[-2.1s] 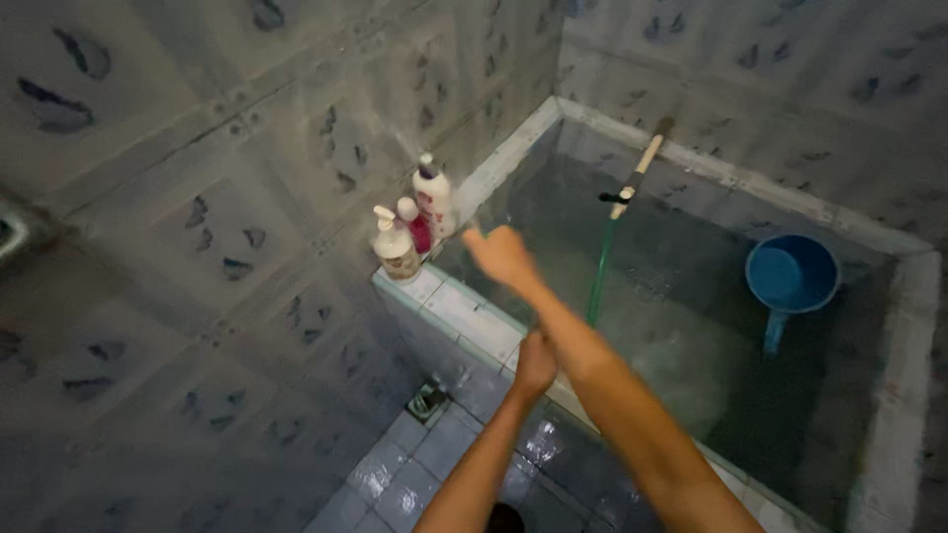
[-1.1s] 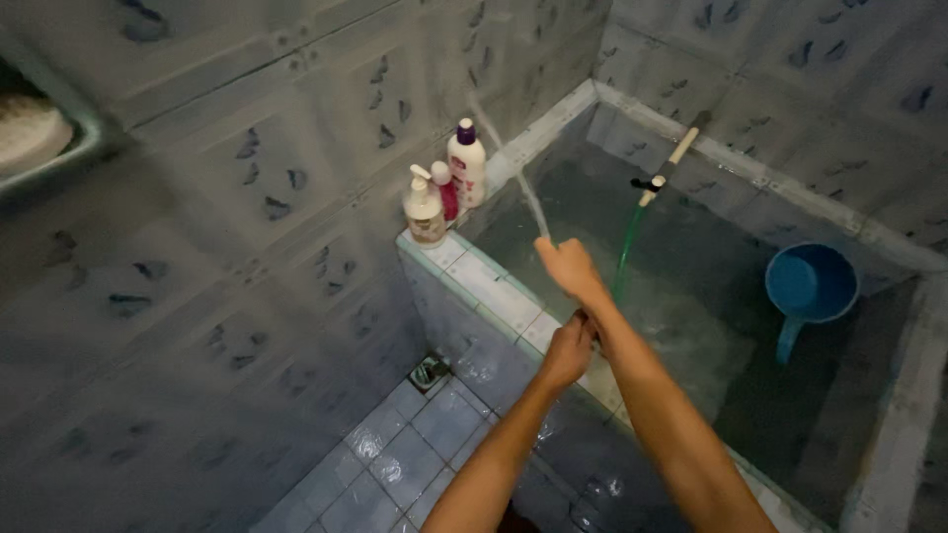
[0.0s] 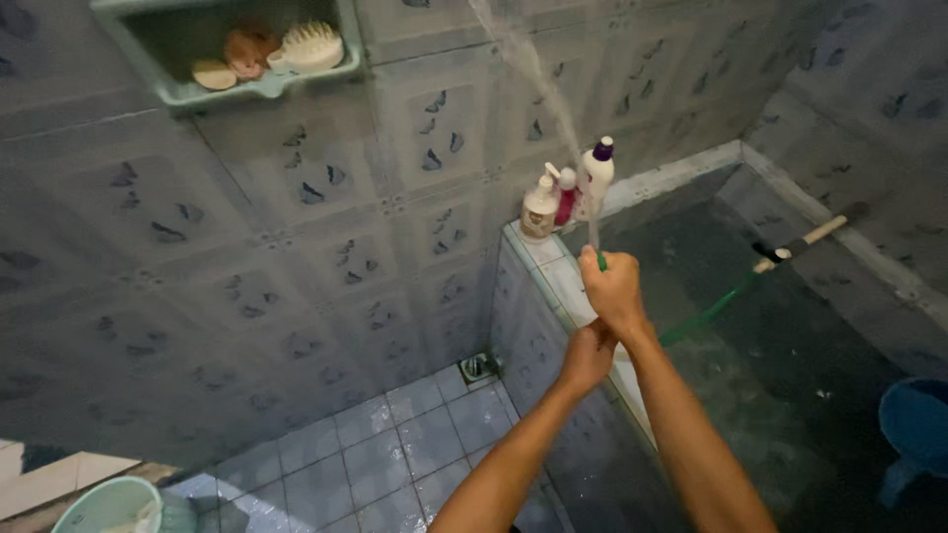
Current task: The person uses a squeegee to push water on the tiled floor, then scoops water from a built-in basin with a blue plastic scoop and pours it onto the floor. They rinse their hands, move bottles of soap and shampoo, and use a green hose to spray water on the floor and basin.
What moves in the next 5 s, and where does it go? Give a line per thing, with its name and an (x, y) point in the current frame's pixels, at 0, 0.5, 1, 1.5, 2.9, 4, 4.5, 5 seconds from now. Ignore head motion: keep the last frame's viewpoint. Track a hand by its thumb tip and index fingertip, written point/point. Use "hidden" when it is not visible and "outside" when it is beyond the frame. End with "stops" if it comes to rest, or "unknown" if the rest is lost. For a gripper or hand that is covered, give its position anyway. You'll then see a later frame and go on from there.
green hose: (687, 327) (673, 315) (668, 351) (650, 357) (684, 367) (669, 324) (649, 313) (611, 321)
left hand: (617, 330)/(618, 323) (605, 310)/(608, 304) (579, 341)/(584, 334) (559, 352)/(560, 346) (522, 362)/(520, 359) (512, 334)/(512, 328) (515, 333)/(519, 328) (516, 328)/(521, 324)
right hand: (583, 250)/(591, 281) (568, 226)/(577, 254) (529, 293)/(550, 306) (508, 321)/(533, 329) (528, 331)/(552, 339) (540, 230)/(554, 249) (517, 215)/(529, 241) (625, 172)/(614, 207)

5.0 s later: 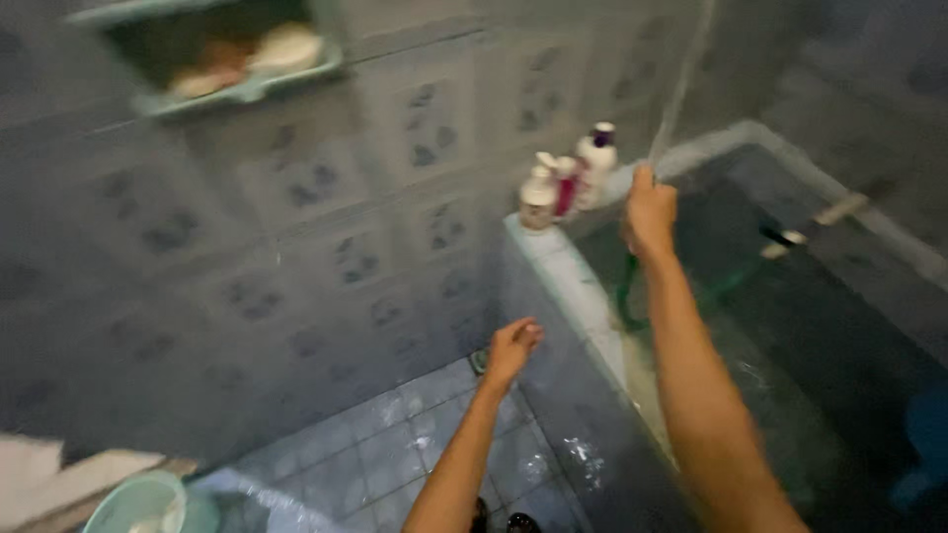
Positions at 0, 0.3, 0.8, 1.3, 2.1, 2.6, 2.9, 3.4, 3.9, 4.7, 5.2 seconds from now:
green hose: (631, 321) (664, 310) (689, 336) (752, 312) (731, 321) (736, 341) (732, 352) (719, 346) (716, 351) (770, 354) (778, 369)
left hand: (534, 326)/(539, 322) (584, 324)/(590, 316) (709, 296)/(718, 287) (743, 327)/(756, 334) (753, 373)/(760, 363) (755, 398)/(768, 388) (747, 413)/(758, 405) (729, 406)/(739, 398) (723, 416)/(734, 412) (818, 461)/(836, 455) (825, 477)/(843, 471)
right hand: (645, 164)/(633, 201) (758, 165)/(737, 204) (802, 221)/(774, 253) (875, 241)/(820, 267) outside/(907, 346) outside/(919, 380) (890, 317)/(845, 341) (896, 335)/(849, 352) (871, 334)/(826, 354) outside outside

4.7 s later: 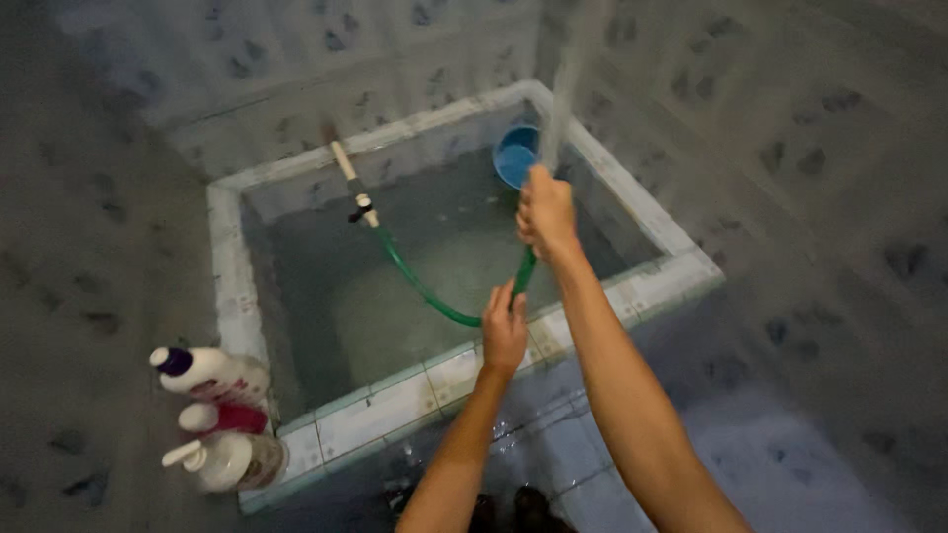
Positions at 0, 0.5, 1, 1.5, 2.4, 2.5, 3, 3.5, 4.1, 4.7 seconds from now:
green hose: (441, 306) (454, 303) (459, 306) (462, 313) (449, 334) (453, 336) (467, 333) (467, 332) (483, 320) (480, 340)
left hand: (521, 292)/(514, 276) (532, 290)/(525, 275) (549, 296)/(545, 281) (535, 301)/(531, 288) (547, 330)/(545, 328) (557, 339)/(552, 335) (577, 362)/(567, 366) (578, 359)/(572, 365) (581, 328)/(584, 327) (600, 375)/(595, 374)
right hand: (544, 164)/(541, 197) (542, 158)/(535, 195) (642, 195)/(623, 226) (567, 174)/(557, 204) (621, 233)/(611, 261) (647, 259)/(633, 284) (705, 356)/(675, 375) (693, 324)/(671, 347) (698, 261)/(672, 293) (726, 351)/(701, 371)

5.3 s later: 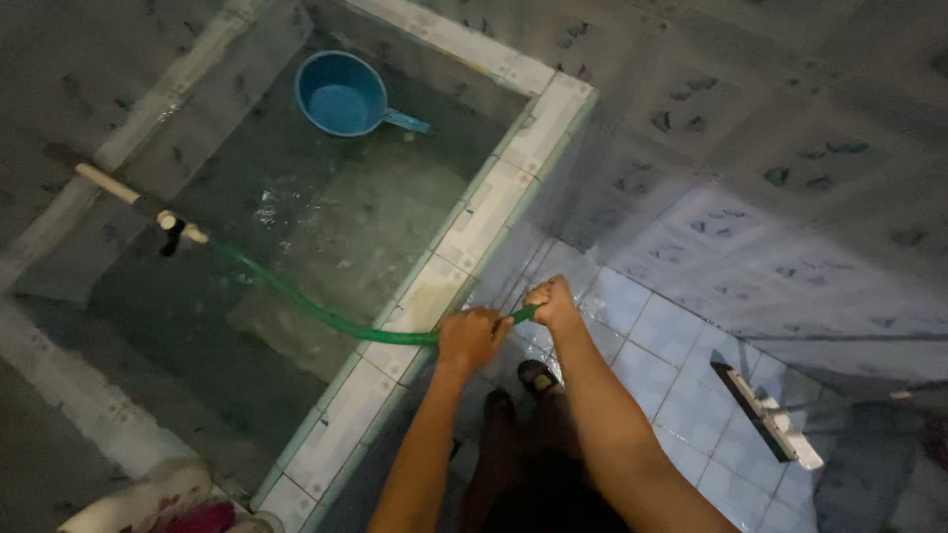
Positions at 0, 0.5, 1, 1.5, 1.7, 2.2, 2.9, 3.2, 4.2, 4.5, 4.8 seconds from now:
green hose: (353, 329) (344, 330) (342, 340) (336, 338) (335, 339) (338, 340) (346, 348) (351, 346) (368, 336) stops
left hand: (513, 322)/(494, 326) (517, 337)/(494, 338) (511, 345)/(486, 355) (508, 344)/(484, 351) (508, 346)/(486, 351) (510, 348)/(488, 355) (515, 350)/(492, 357) (517, 352)/(502, 348) (528, 366)/(511, 368) stops
right hand: (545, 275)/(554, 290) (539, 291)/(547, 305) (515, 292)/(529, 306) (515, 291)/(525, 303) (513, 295)/(526, 305) (516, 299)/(529, 310) (542, 302)/(531, 320) (541, 301)/(533, 318) (560, 332)/(551, 344) (565, 337)/(553, 347) (566, 342)/(553, 352)

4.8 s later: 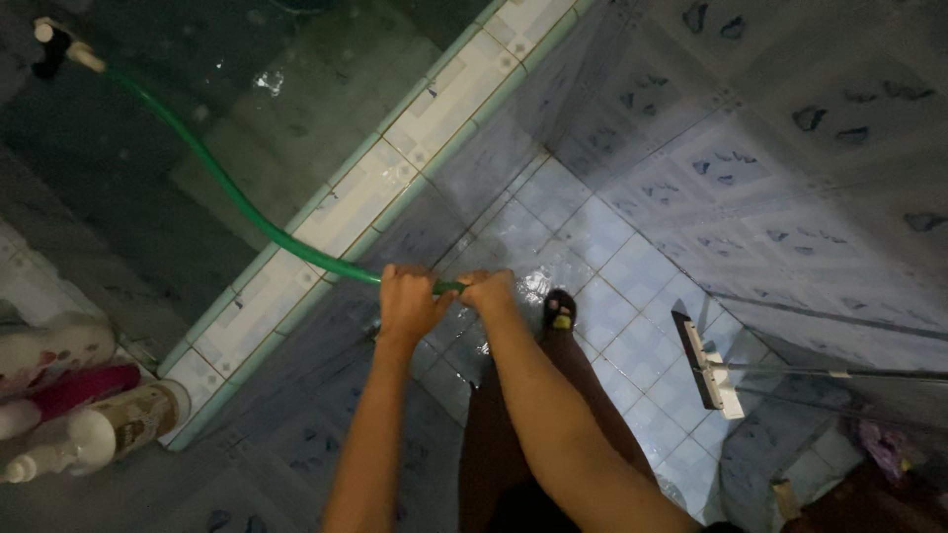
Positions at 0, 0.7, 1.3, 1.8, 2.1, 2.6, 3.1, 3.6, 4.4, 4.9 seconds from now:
green hose: (273, 232) (278, 236) (275, 239) (287, 250) (286, 249) (288, 249) (271, 248) (282, 255) (346, 241) (374, 209)
left hand: (455, 294)/(436, 292) (457, 298)/(436, 296) (458, 292)/(439, 293) (461, 289)/(447, 294) (462, 290)/(450, 296) (467, 292)/(452, 294) (457, 266)/(446, 269) (452, 264)/(440, 261) (396, 248)/(366, 262) (432, 208)/(433, 208)
right hand: (510, 268)/(491, 278) (511, 263)/(490, 275) (504, 243)/(494, 266) (497, 234)/(492, 256) (496, 237)/(495, 258) (491, 234)/(494, 256) (480, 184)/(483, 214) (484, 188)/(473, 211) (468, 210)/(472, 203) (497, 178)/(499, 171)

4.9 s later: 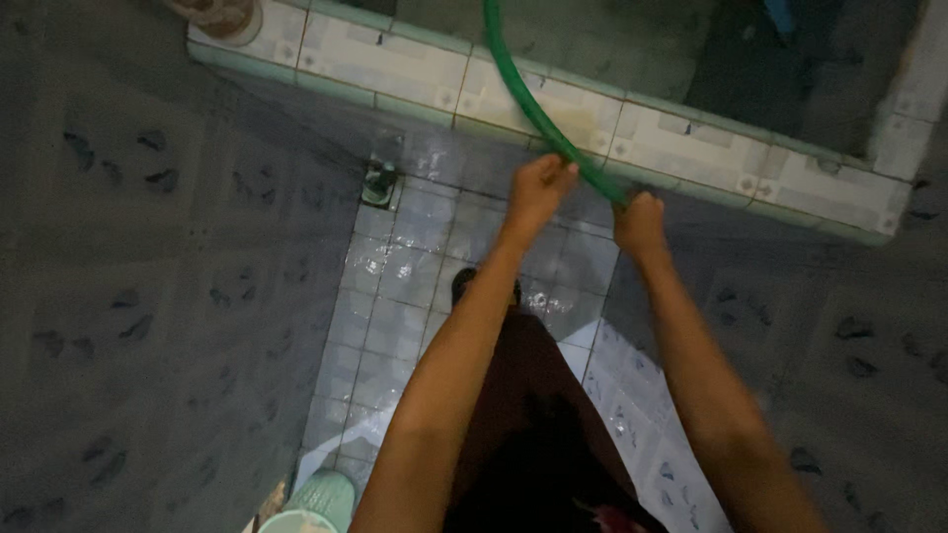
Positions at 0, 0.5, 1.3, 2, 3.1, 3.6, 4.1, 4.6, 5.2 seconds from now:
green hose: (526, 101) (561, 101) (562, 100) (535, 88) (487, 76) (486, 72) (475, 73) (457, 70) (404, 21)
left hand: (578, 164)/(575, 163) (584, 186)/(579, 175) (489, 208)/(495, 208) (451, 261)/(452, 255) (456, 268)/(459, 267) (438, 278)/(445, 280) (446, 276)/(451, 277) (443, 275)/(447, 277) (458, 220)/(445, 203)
right hand: (617, 204)/(624, 202) (619, 215)/(631, 226) (599, 218)/(603, 226) (566, 208)/(566, 221) (516, 197)/(512, 204) (503, 196)/(497, 199) (480, 203)/(476, 204) (449, 202)/(445, 206) (438, 199)/(435, 212)

